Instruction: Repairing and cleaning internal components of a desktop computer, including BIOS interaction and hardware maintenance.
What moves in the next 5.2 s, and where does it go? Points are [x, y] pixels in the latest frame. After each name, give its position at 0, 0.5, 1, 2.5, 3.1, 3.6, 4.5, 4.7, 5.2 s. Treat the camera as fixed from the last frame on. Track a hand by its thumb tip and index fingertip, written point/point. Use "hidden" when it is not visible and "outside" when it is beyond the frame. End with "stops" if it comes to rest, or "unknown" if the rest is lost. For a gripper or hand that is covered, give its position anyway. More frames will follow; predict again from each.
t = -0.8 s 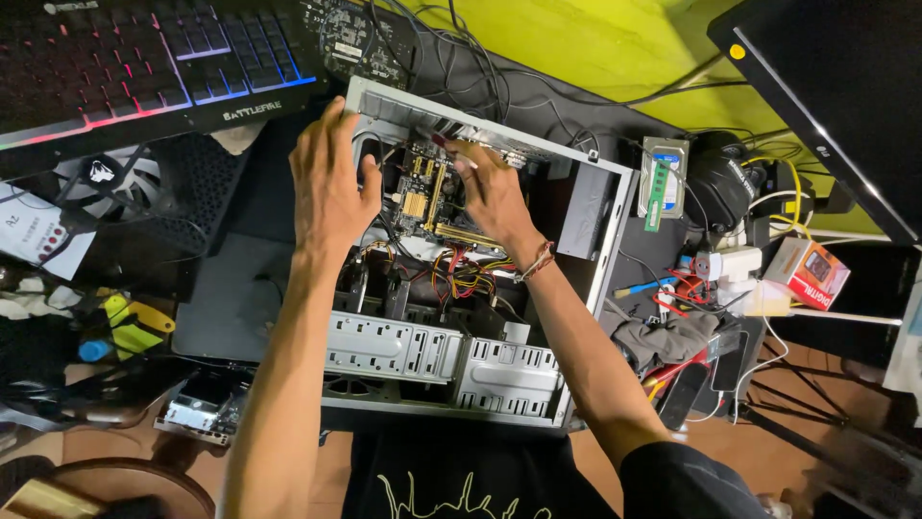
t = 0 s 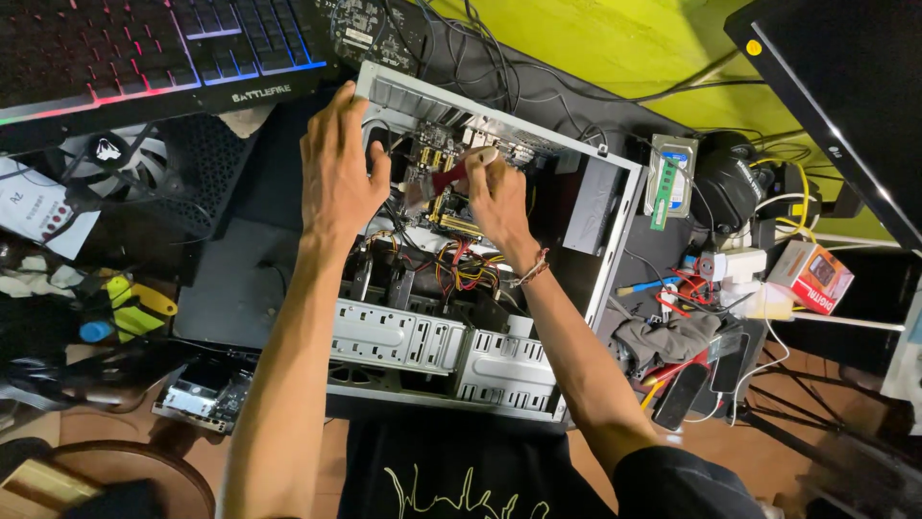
red-handled paintbrush: [448, 177] [451, 197] [461, 215] [497, 244] [516, 248] [555, 263] [555, 285] [565, 292] [515, 294]
left hand: [373, 146]/[364, 106] [375, 147]/[367, 109] [383, 155]/[374, 120] [399, 168]/[389, 164] stops
right hand: [478, 157]/[464, 176] [478, 194]/[465, 194] [485, 210]/[475, 211] [517, 267]/[511, 268] [535, 257]/[522, 248] [577, 260]/[566, 260] [599, 279]/[575, 270] [609, 282]/[582, 275] [557, 272]/[538, 283]

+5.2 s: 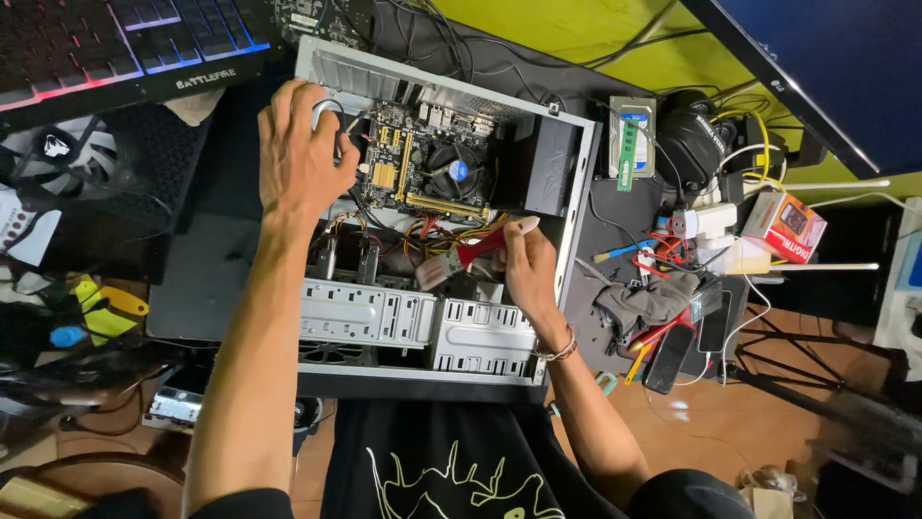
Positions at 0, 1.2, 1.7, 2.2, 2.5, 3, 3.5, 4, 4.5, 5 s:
red-handled paintbrush: [473, 252] [401, 228] [378, 245] [387, 205] [383, 213] [390, 191] [411, 190] [450, 189] [463, 191] [512, 170]
left hand: [339, 138]/[325, 133] [318, 129]/[301, 105] [250, 228]/[238, 207] [262, 246]/[262, 235] [269, 252]/[286, 247] [258, 241]/[263, 214] [271, 246]/[281, 224] [363, 226]/[336, 203] [339, 213]/[344, 209] [390, 214]/[385, 199]
right hand: [511, 226]/[495, 240] [450, 208]/[425, 211] [423, 216]/[400, 218] [434, 202]/[413, 192] [421, 205]/[401, 198] [427, 190]/[408, 179] [465, 176]/[443, 174] [504, 177]/[483, 176] [515, 181]/[493, 180] [541, 226]/[541, 209]

